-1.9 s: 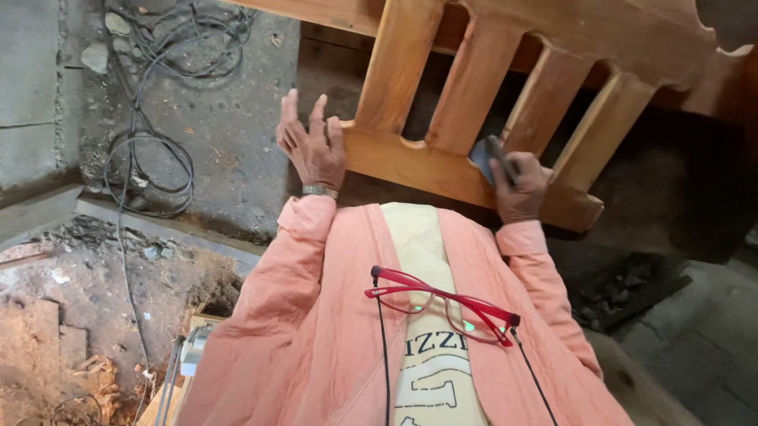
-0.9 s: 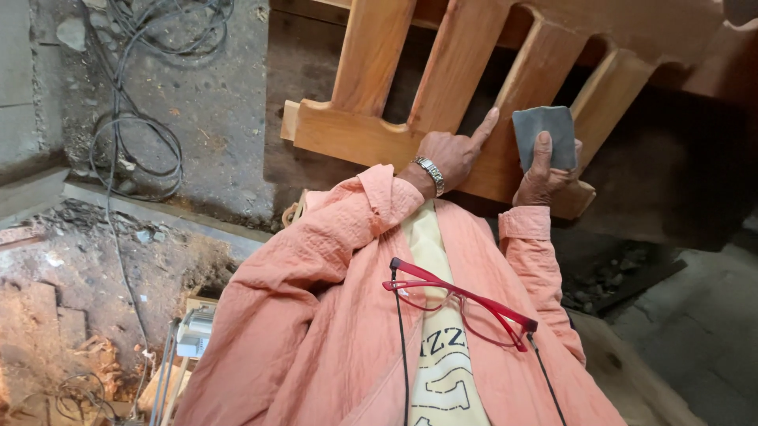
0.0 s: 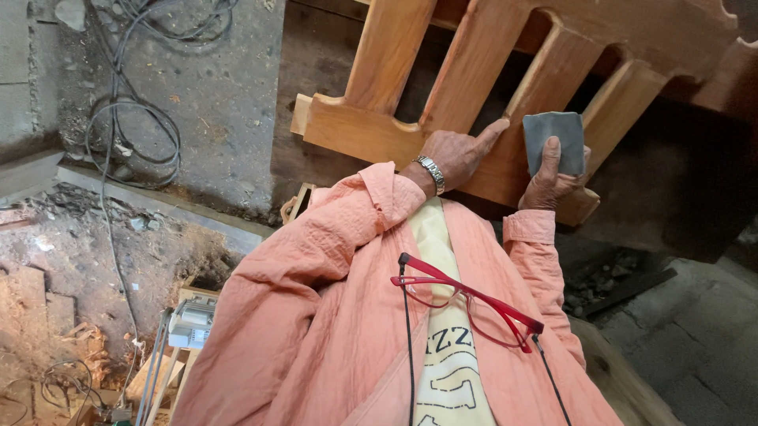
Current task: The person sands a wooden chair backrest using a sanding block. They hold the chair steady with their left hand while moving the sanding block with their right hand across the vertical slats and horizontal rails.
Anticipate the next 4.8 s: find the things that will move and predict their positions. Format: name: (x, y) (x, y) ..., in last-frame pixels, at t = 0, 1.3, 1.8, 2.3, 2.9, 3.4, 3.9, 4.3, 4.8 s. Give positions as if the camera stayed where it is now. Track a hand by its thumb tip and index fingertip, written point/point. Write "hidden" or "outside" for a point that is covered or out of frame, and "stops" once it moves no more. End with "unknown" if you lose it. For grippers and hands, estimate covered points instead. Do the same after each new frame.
gray folded sandpaper: (553, 142) (548, 140) (548, 140) (502, 131) (505, 122) (520, 100) (536, 70) (509, 108) (500, 139)
left hand: (477, 148)/(502, 121) (486, 147)/(487, 135) (477, 163)/(479, 153) (331, 100)/(313, 79) (333, 70)/(321, 54) (331, 73)/(324, 58) (330, 73)/(325, 59) stops
right hand: (561, 138)/(561, 152) (552, 133)/(554, 152) (552, 134)/(555, 147) (492, 143)/(516, 138) (504, 127)/(517, 130) (519, 106)/(536, 111) (533, 76)/(542, 80) (510, 108)/(517, 113) (493, 141)/(514, 142)

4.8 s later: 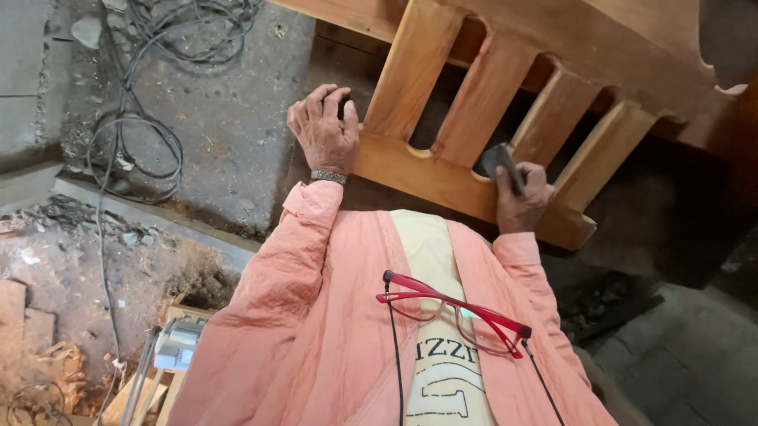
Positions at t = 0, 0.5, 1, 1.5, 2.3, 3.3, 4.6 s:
gray folded sandpaper: (502, 167) (524, 150) (584, 82) (591, 98) (557, 137) (448, 179) (451, 124)
right hand: (496, 168)/(515, 170) (521, 150)/(536, 155) (573, 85)/(600, 86) (582, 102)/(616, 96) (547, 137)/(570, 140) (445, 184)/(460, 181) (451, 132)/(470, 138)

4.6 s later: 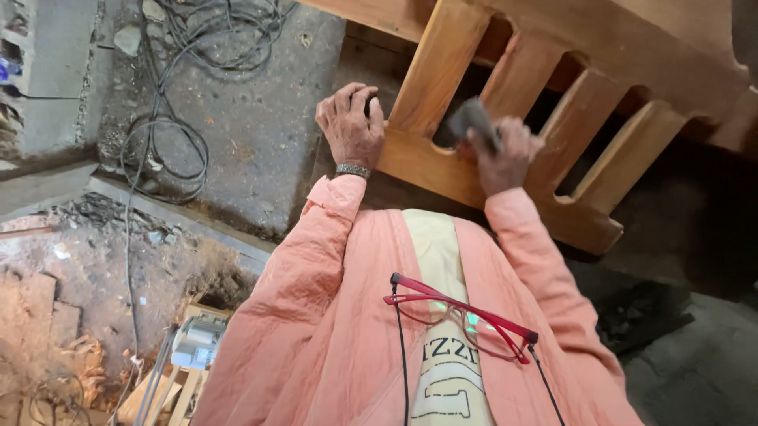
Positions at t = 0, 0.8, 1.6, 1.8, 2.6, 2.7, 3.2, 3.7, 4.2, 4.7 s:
gray folded sandpaper: (473, 123) (499, 99) (520, 108) (510, 99) (503, 105) (507, 107) (499, 104) (509, 115) (477, 125) (475, 133)
right hand: (473, 131)/(492, 137) (491, 109)/(518, 114) (529, 101)/(563, 86) (488, 105)/(542, 67) (491, 103)/(511, 97) (494, 102)/(512, 96) (488, 102)/(507, 97) (503, 109)/(518, 107) (471, 142)/(472, 135) (478, 148)/(484, 139)

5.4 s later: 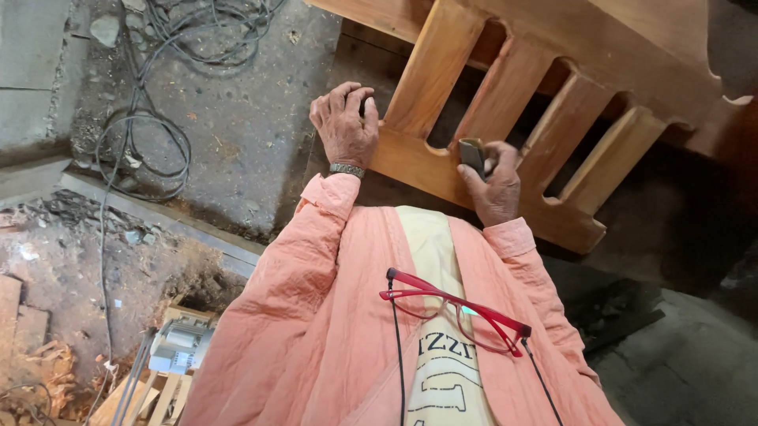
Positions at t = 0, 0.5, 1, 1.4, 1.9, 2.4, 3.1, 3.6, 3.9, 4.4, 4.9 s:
gray folded sandpaper: (473, 157) (495, 109) (451, 155) (488, 107) outside (478, 57) (379, 127) (384, 99) (388, 80) hidden hidden
left hand: (371, 100)/(371, 93) (369, 101)/(370, 94) (371, 101)/(371, 94) (371, 100)/(371, 92) (369, 101)/(371, 93) (369, 101)/(371, 93) (354, 107)/(354, 81) (355, 103)/(358, 84) (355, 105)/(357, 87) (357, 102)/(358, 88) (362, 100)/(362, 87)
right hand: (462, 169)/(490, 147) (491, 106)/(502, 111) (460, 147)/(461, 164) (488, 109)/(501, 112) outside/(561, 17) (493, 118)/(492, 123) (397, 108)/(404, 117) (485, 21)/(466, 43) (418, 69)/(418, 87) (668, 33)/(668, 27) outside/(579, 17)

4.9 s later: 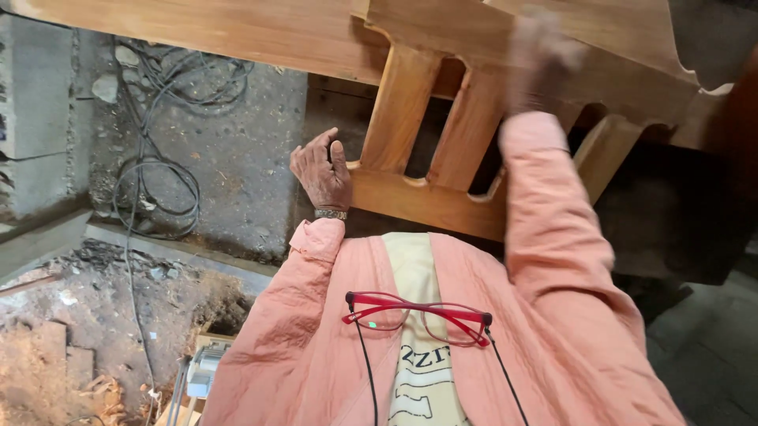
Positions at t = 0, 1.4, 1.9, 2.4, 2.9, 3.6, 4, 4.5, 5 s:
gray folded sandpaper: hidden hidden (674, 114) (613, 178) (566, 228) (618, 117) (603, 178) (575, 212) (652, 119)
left hand: (336, 146)/(336, 132) (364, 158)/(359, 139) (366, 160)/(362, 140) (368, 161)/(363, 142) stops
right hand: (532, 22)/(535, 39) outside/(374, 4) (673, 108)/(673, 113) (607, 35)/(609, 43) (564, 220)/(577, 224) (618, 120)/(620, 119) (602, 177)/(618, 177) (569, 206)/(584, 209) (646, 115)/(646, 120)

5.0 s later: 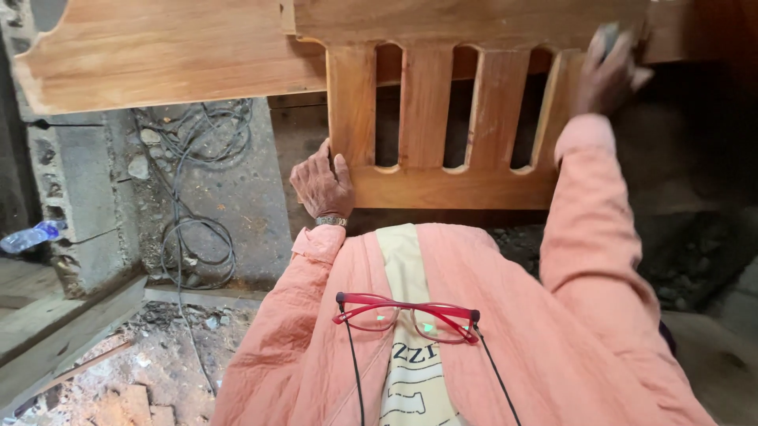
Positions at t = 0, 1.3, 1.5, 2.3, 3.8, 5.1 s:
gray folded sandpaper: (609, 39) hidden hidden hidden (431, 37) hidden
left hand: (338, 158)/(326, 142) (332, 158)/(320, 141) (333, 158)/(320, 142) (327, 159)/(319, 141) (278, 151)/(281, 134) (311, 140)/(327, 125)
right hand: (600, 38)/(604, 43) outside outside/(370, 6) unknown

